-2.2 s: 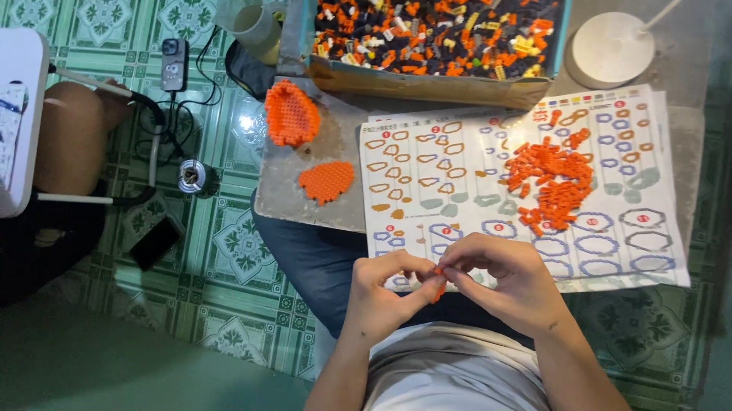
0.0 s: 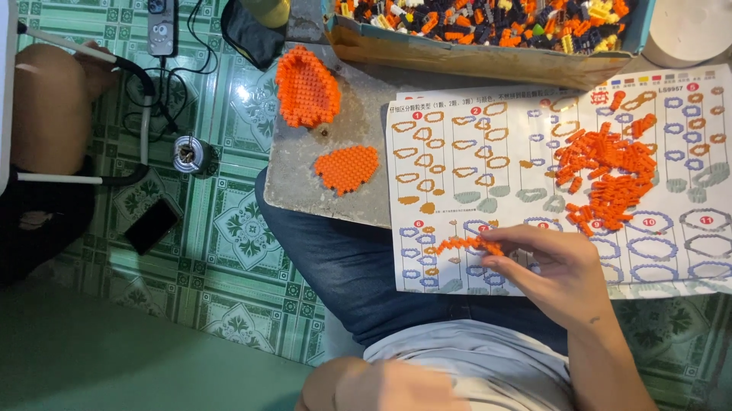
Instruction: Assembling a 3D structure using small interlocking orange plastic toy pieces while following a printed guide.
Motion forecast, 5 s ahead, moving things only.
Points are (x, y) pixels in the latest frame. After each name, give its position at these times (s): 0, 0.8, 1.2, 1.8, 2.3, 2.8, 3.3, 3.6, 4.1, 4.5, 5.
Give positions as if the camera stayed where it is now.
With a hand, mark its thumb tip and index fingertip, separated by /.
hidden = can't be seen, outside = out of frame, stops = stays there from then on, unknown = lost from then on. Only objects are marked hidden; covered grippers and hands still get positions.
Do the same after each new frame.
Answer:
curved strip of orange bricks: (470, 244) (446, 265) (439, 278) stops
small orange brick: hidden hidden hidden hidden (579, 145) (527, 194) (484, 230) (466, 244) (446, 254) stops
left hand: (447, 408)/(448, 401) (430, 272)/(432, 256) (431, 273)/(431, 255) (425, 271)/(423, 259) (426, 271)/(420, 255) (428, 270)/(420, 254) (431, 272)/(428, 253) (436, 274)/(431, 254) stops
right hand: (488, 269)/(488, 239) (482, 303)/(482, 266) (584, 192)/(591, 172) (578, 155)/(576, 136) (581, 153)/(589, 146) (534, 210)/(532, 197) (498, 244)/(490, 227) (485, 258)/(475, 240) (460, 267)/(452, 252) (454, 269)/(447, 256) (452, 268)/(447, 251)

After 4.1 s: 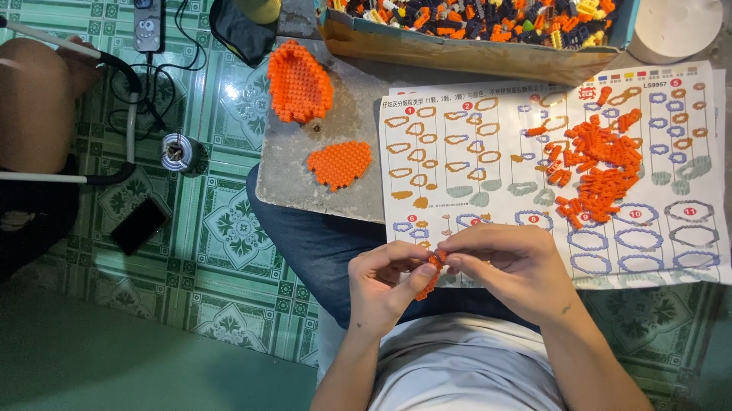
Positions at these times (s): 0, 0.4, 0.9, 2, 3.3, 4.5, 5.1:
curved strip of orange bricks: (430, 275) (429, 275) (430, 274) (433, 266) (451, 262) (461, 257) (456, 237)
left hand: (431, 274)/(428, 258) (432, 273)/(429, 258) (433, 272)/(430, 257) (431, 269)/(425, 247) (428, 274)/(427, 263) (435, 274)/(429, 254) (428, 253)/(422, 242)
right hand: (455, 267)/(447, 251) (449, 268)/(442, 255) (448, 267)/(443, 250) (442, 274)/(432, 252) (458, 272)/(450, 257) (456, 274)/(451, 250) (470, 257)/(465, 229)

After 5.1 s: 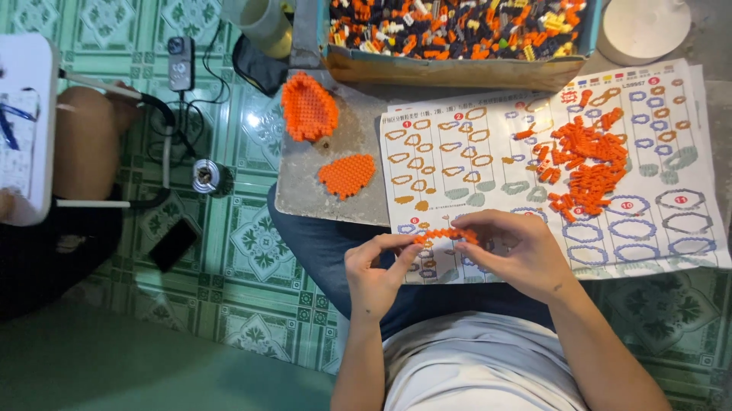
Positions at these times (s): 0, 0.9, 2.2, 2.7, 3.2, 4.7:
curved strip of orange bricks: (446, 234) (426, 220) (424, 220) (424, 219) (424, 220) (419, 232)
left hand: (420, 249)/(414, 240) (403, 229)/(399, 222) (398, 226)/(396, 220) (397, 225)/(397, 219) (397, 225)/(397, 221) (390, 228)/(388, 223)
right hand: (461, 252)/(454, 226) (461, 237)/(454, 216) (457, 238)/(451, 220) (457, 238)/(452, 219) (457, 239)/(451, 220) (450, 259)/(441, 234)

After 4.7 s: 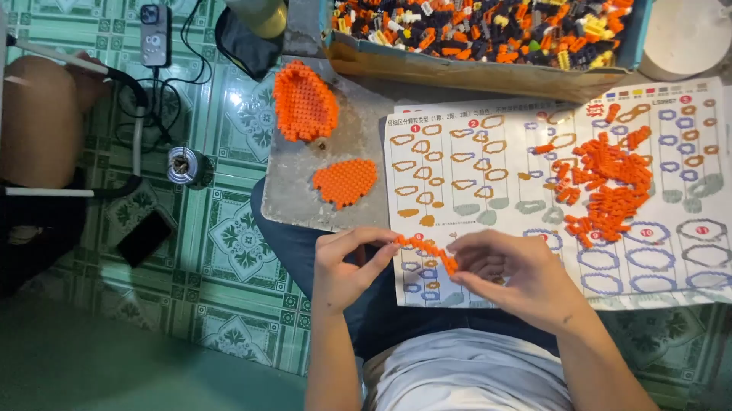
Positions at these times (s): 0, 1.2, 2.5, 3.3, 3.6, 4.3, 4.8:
curved strip of orange bricks: (428, 248) (434, 269) (447, 248) (437, 242) stops
left hand: (396, 242)/(395, 237) (404, 271)/(396, 260) (419, 268)/(413, 257) (426, 251)/(407, 243) (425, 248)/(408, 241) (416, 250)/(409, 241) (412, 255)/(412, 245)
right hand: (459, 279)/(451, 251) (467, 304)/(448, 268) (486, 269)/(473, 242) (470, 266)/(462, 237) (468, 264)/(460, 238) (473, 266)/(464, 239) (477, 264)/(468, 240)

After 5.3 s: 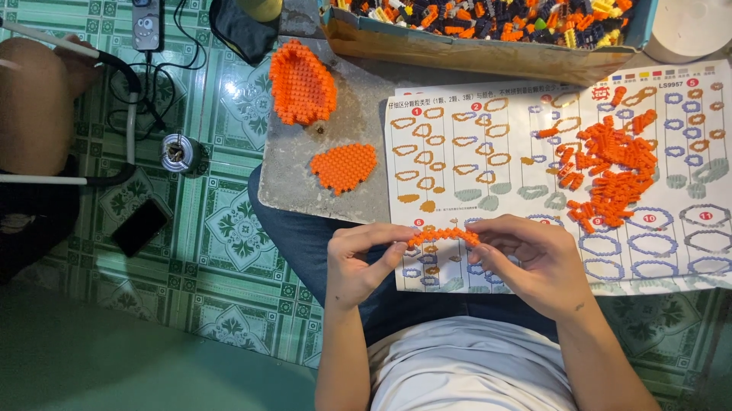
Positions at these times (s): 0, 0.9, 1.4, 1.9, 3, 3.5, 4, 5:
curved strip of orange bricks: (443, 234) (434, 259) (449, 265) (485, 267) (479, 268) (444, 257) (454, 255) (459, 239)
small orange brick: hidden hidden (578, 133) (500, 263) (484, 262) hidden hidden hidden
left hand: (403, 246)/(411, 237) (411, 259)/(403, 241) (446, 264)/(447, 248) (485, 286)/(486, 260) (481, 286)/(480, 267) (429, 259)/(418, 239) (427, 262)/(428, 255) (424, 256)/(421, 243)
right hand: (481, 255)/(471, 229) (490, 277)/(491, 255) (582, 144)/(581, 134) (510, 273)/(505, 253) (492, 275)/(492, 262) (463, 308)/(454, 260) (478, 263)/(464, 242) (474, 251)/(472, 228)

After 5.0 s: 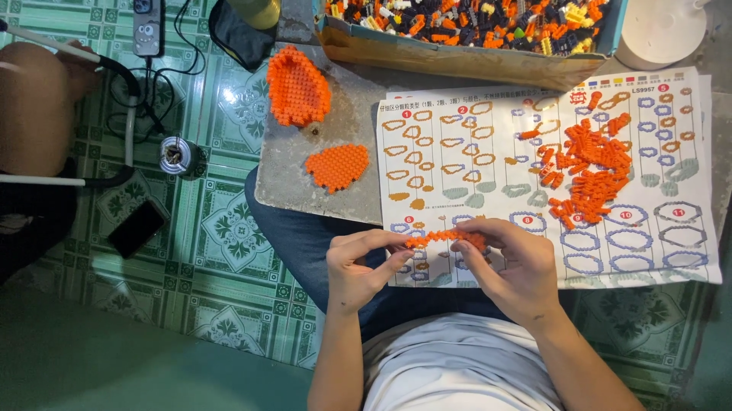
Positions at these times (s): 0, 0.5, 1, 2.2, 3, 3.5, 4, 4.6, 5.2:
curved strip of orange bricks: (446, 236) (487, 256) (569, 214) (576, 266) (578, 267) (477, 256) (447, 239) (442, 226) (449, 234)
small oblong orange brick: (528, 135) (528, 135) (531, 108) (569, 269) (557, 264) hidden hidden hidden hidden
left hand: (413, 253)/(409, 239) (458, 259)/(463, 250) (527, 137)/(526, 127) (556, 280)/(559, 264) (543, 277)/(548, 265) (434, 259)/(430, 254) (411, 242)/(404, 234) (405, 243)/(403, 232) (405, 256)/(411, 235)
right hand: (460, 248)/(458, 226) (476, 264)/(471, 242) (567, 230)/(568, 210) (560, 270)/(556, 253) (543, 264)/(543, 248) (483, 286)/(482, 248) (472, 275)/(463, 239) (476, 257)/(466, 222) (475, 260)/(477, 224)

